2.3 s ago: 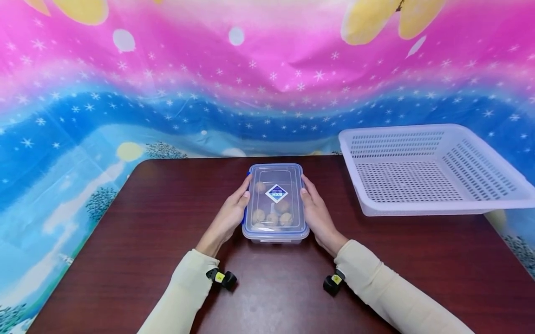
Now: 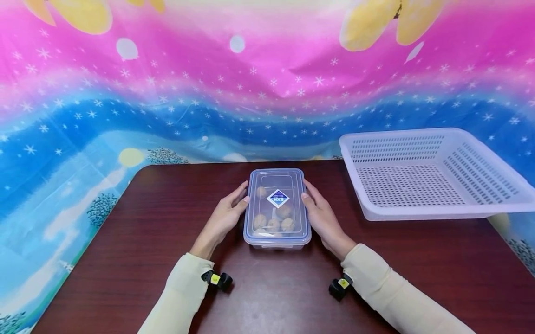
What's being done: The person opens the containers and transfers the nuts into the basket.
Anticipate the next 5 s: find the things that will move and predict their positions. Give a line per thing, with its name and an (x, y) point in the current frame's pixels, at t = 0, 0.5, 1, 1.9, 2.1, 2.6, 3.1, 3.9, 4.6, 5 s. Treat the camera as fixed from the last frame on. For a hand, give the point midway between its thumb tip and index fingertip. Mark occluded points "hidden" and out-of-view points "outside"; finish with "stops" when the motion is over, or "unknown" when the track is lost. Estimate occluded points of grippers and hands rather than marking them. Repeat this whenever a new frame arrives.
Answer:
clear plastic lid with blue seal: (278, 204) (278, 204) (278, 204) (277, 205) (277, 205) (277, 204) (277, 201) (278, 193) (278, 184) (277, 179)
left hand: (250, 189) (249, 189) (248, 192) (253, 195) (253, 197) (253, 197) (253, 195) (252, 189) (248, 182) (246, 179)

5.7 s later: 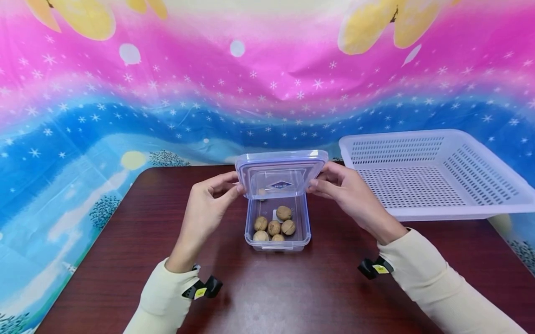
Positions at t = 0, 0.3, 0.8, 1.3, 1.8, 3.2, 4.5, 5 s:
clear plastic lid with blue seal: (279, 175) (282, 181) (282, 187) (282, 192) (282, 196) (270, 208) (214, 217) (197, 218)
left hand: (246, 181) (247, 182) (248, 186) (249, 191) (248, 193) (240, 198) (188, 208) (174, 208)
right hand: (312, 180) (314, 181) (314, 184) (319, 186) (318, 188) (304, 193) (248, 200) (230, 202)

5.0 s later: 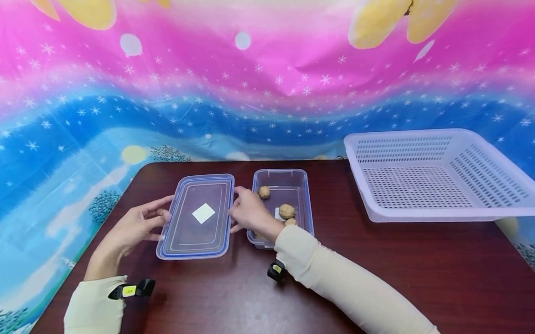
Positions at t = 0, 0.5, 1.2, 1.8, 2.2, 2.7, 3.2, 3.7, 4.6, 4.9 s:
clear plastic lid with blue seal: (199, 215) (190, 219) stops
left hand: (175, 205) (169, 216) (164, 218) (164, 215) (166, 213) (190, 203) (222, 203) (246, 207) (265, 217) (265, 218)
right hand: (233, 200) (219, 211) (214, 216) (213, 220) (217, 209) (215, 205) (253, 196) (279, 195) (273, 205) (268, 211)

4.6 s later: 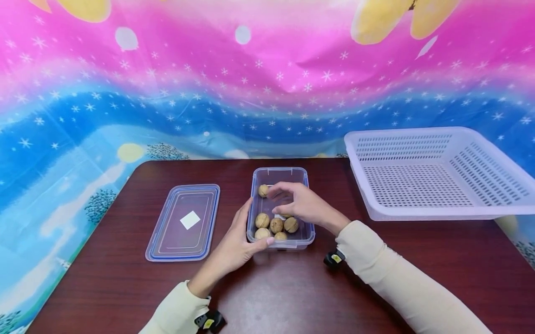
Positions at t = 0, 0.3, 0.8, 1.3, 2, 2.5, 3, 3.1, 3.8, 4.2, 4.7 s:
walnut: (262, 221) (262, 221) (262, 221) (261, 221) (262, 221) (263, 218) (273, 203) (277, 199) (305, 176) (335, 157) (364, 141)
right hand: (272, 204) (267, 210) (264, 216) (264, 221) (265, 222) (262, 220) (272, 205) (275, 201) (304, 178) (332, 158) (360, 139)

